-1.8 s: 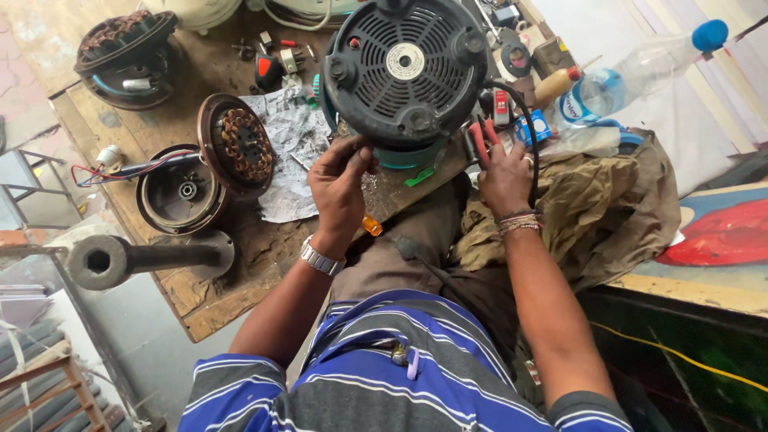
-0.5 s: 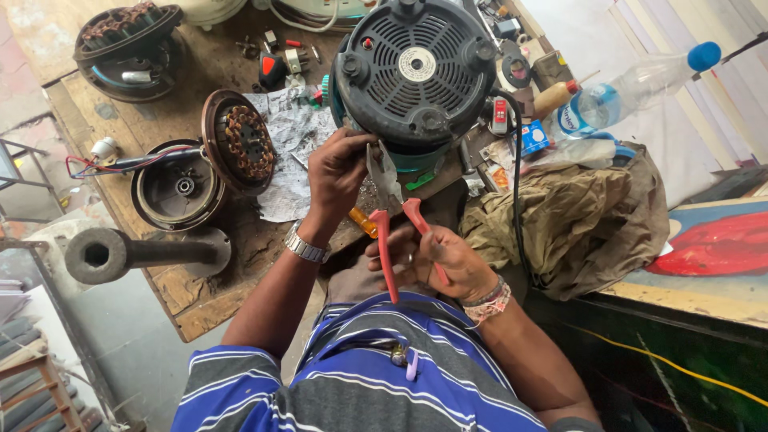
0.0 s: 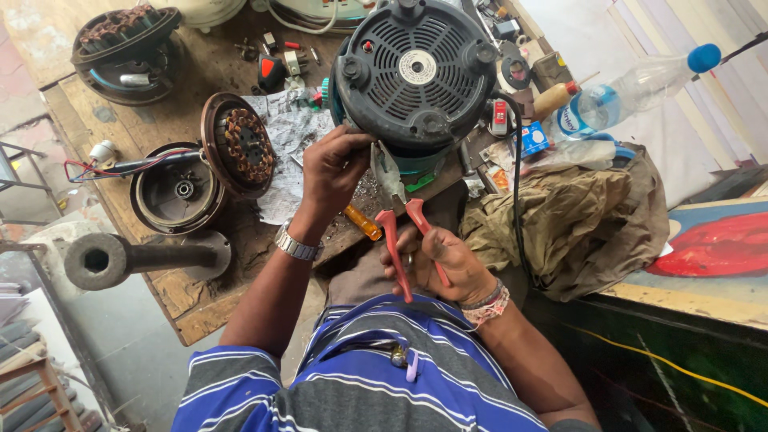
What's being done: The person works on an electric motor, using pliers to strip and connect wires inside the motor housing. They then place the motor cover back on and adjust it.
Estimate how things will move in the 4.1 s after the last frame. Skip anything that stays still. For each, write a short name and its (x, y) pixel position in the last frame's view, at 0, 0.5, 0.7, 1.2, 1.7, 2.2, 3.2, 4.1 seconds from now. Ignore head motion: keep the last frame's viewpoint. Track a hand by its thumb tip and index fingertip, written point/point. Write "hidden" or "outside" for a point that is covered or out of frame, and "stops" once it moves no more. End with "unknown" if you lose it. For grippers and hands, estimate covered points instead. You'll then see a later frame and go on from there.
right hand: (438, 233)/(398, 246) (430, 240)/(392, 247) (430, 239)/(394, 248) (432, 243)/(389, 251) (425, 247)/(390, 253) (417, 251)/(393, 252) (443, 239)/(400, 243) (444, 235)/(411, 250)

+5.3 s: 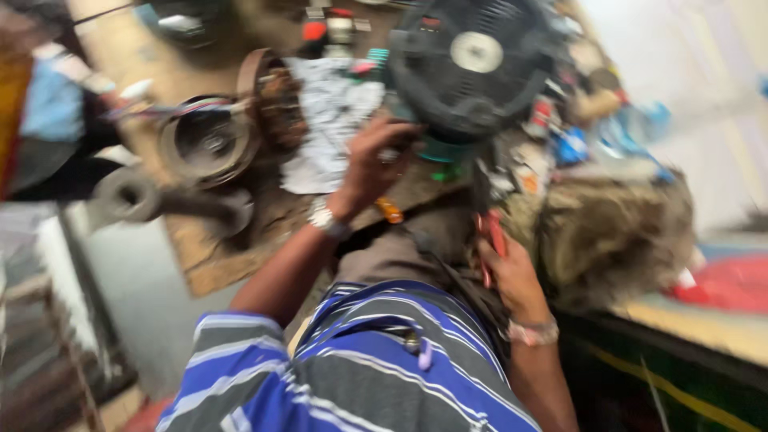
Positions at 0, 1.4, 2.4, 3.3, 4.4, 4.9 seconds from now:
red-handled pliers: (487, 216) (565, 154) stops
black round vented motor cover: (474, 56) (501, 35) outside outside outside outside
left hand: (418, 145)/(419, 129) (461, 32)/outside outside outside outside outside
right hand: (482, 245)/(477, 232) (495, 121)/(508, 97) (502, 35)/(510, 17) (510, 26)/(513, 22) (514, 27)/(513, 26) (514, 28)/(514, 29)

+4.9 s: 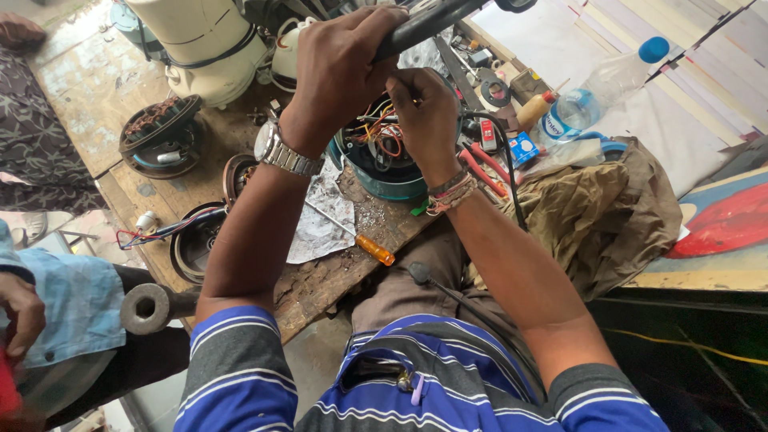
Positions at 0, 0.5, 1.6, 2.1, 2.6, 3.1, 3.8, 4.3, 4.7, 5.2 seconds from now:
red-handled pliers: (476, 162) (476, 162) (476, 162) (476, 162) (476, 162) (476, 162) (477, 186) (448, 224) (446, 202) (403, 229)
black round vented motor cover: (437, 18) (423, 24) (366, 24) (396, 84) (373, 101) stops
bunch of red and orange motor wires: (382, 127) (383, 127) (392, 127) (390, 157) (393, 157) (395, 156) (394, 154) (397, 157) (393, 160) (390, 159)
left hand: (397, 49)/(401, 17) (392, 48)/(403, 13) (385, 18)/(376, 12) (378, 113)/(390, 101) (384, 199)/(393, 172) (397, 191)/(401, 184) (387, 184)/(392, 170) (375, 174)/(377, 159) (367, 172)/(371, 165) (370, 175)/(374, 166)
right hand: (392, 82)/(394, 82) (396, 83)/(398, 81) (410, 93)/(415, 92) (395, 212)/(399, 202) (405, 204)/(409, 196) (460, 193)/(468, 177) (502, 212)/(485, 223) (460, 265)/(456, 246) (455, 239)/(452, 206) (452, 262)/(410, 240)

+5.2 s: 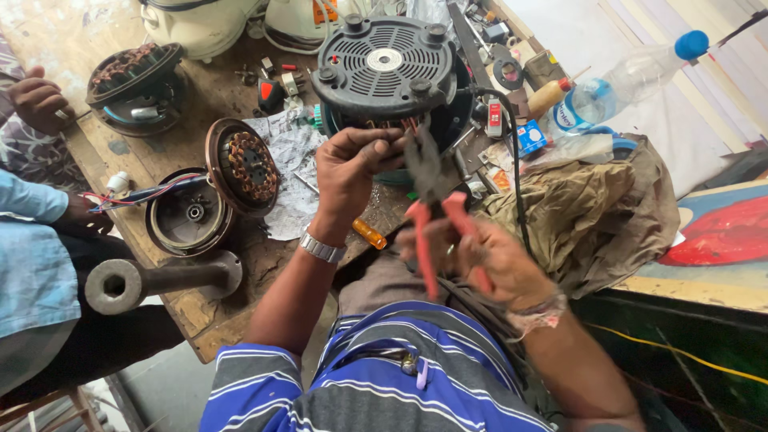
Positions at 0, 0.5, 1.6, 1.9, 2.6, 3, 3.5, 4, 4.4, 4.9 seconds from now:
red-handled pliers: (436, 204) (405, 215) (435, 197) (456, 163) (452, 154) (455, 153) (484, 209) (490, 158) (522, 169) (522, 169)
black round vented motor cover: (384, 62) (384, 62) (384, 62) (384, 62) (384, 62) (384, 62) (384, 62) (391, 61) (404, 36) outside
bunch of red and orange motor wires: (402, 126) (406, 130) (407, 126) (406, 123) (407, 122) (408, 121) (409, 128) (409, 128) (410, 107) (410, 107)
left hand: (379, 142)/(384, 133) (377, 152)/(385, 139) (373, 144)/(380, 130) (374, 138)/(382, 125) (379, 138)/(387, 126) (381, 136)/(387, 126) (348, 139)/(322, 97) (363, 113)/(380, 59) (362, 60)/(372, 41) (375, 13)/outside
right hand: (468, 242)/(419, 214) (451, 244)/(387, 245) (431, 236)/(428, 204) (472, 184)/(466, 161) (460, 175)/(465, 154) (457, 175)/(469, 157) (472, 241)/(479, 212) (470, 155)/(481, 146) (431, 131)/(431, 120) (419, 135)/(422, 121)

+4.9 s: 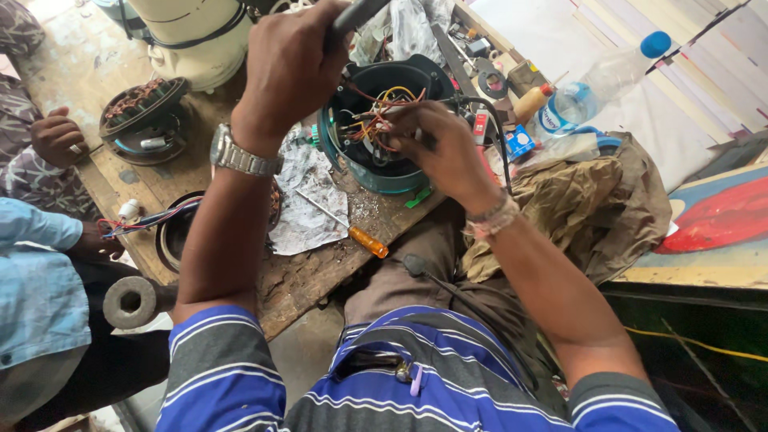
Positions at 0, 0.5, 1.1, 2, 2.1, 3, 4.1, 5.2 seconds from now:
black round vented motor cover: (356, 14) (398, 22) (403, 22) (406, 26) (414, 30) (402, 75) (417, 68) (402, 95)
bunch of red and orange motor wires: (384, 118) (375, 129) (373, 132) (377, 137) (375, 139) (377, 139) (377, 139) hidden
left hand: (340, 35)/(347, 19) (370, 58)/(377, 31) (373, 60)/(380, 30) (379, 70)/(385, 37) (381, 75)/(388, 38) (364, 102)/(373, 77) (319, 99)/(324, 75) (297, 87)/(331, 77)
right hand: (395, 143)/(397, 130) (372, 112)/(370, 96) (372, 108)/(376, 101) (383, 99)/(386, 95) (385, 98)/(392, 88) (458, 155)/(469, 71) (417, 149)/(445, 101) (411, 171)/(420, 130)

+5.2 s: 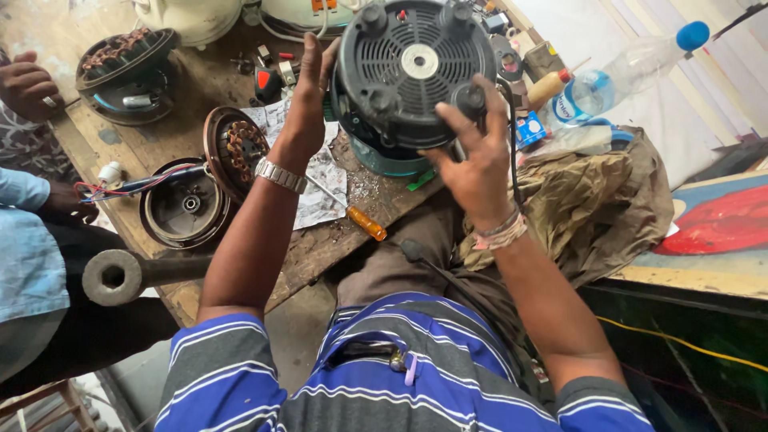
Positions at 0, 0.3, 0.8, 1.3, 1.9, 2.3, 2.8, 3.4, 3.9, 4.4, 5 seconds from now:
black round vented motor cover: (419, 65) (408, 69) (400, 79) (400, 71) (401, 69) (402, 69) (400, 70) (400, 64) (404, 68) (402, 61) (402, 76)
left hand: (304, 45)/(340, 37) (330, 46)/(352, 32) (344, 65)/(338, 25) (352, 41)/(359, 16) (353, 36)/(358, 3) (354, 42)/(360, 7) (358, 45)/(359, 9) (353, 47)/(362, 11) (359, 51)/(362, 10) (344, 32)/(360, 4) (334, 32)/(355, 17)
right hand: (422, 151)/(439, 107) (408, 161)/(426, 114) (419, 170)/(423, 124) (408, 156)/(415, 106) (412, 149)/(411, 111) (415, 151)/(417, 111) (413, 157)/(415, 110) (429, 137)/(427, 104) (423, 150)/(423, 114) (413, 151)/(442, 86) (413, 149)/(438, 84)

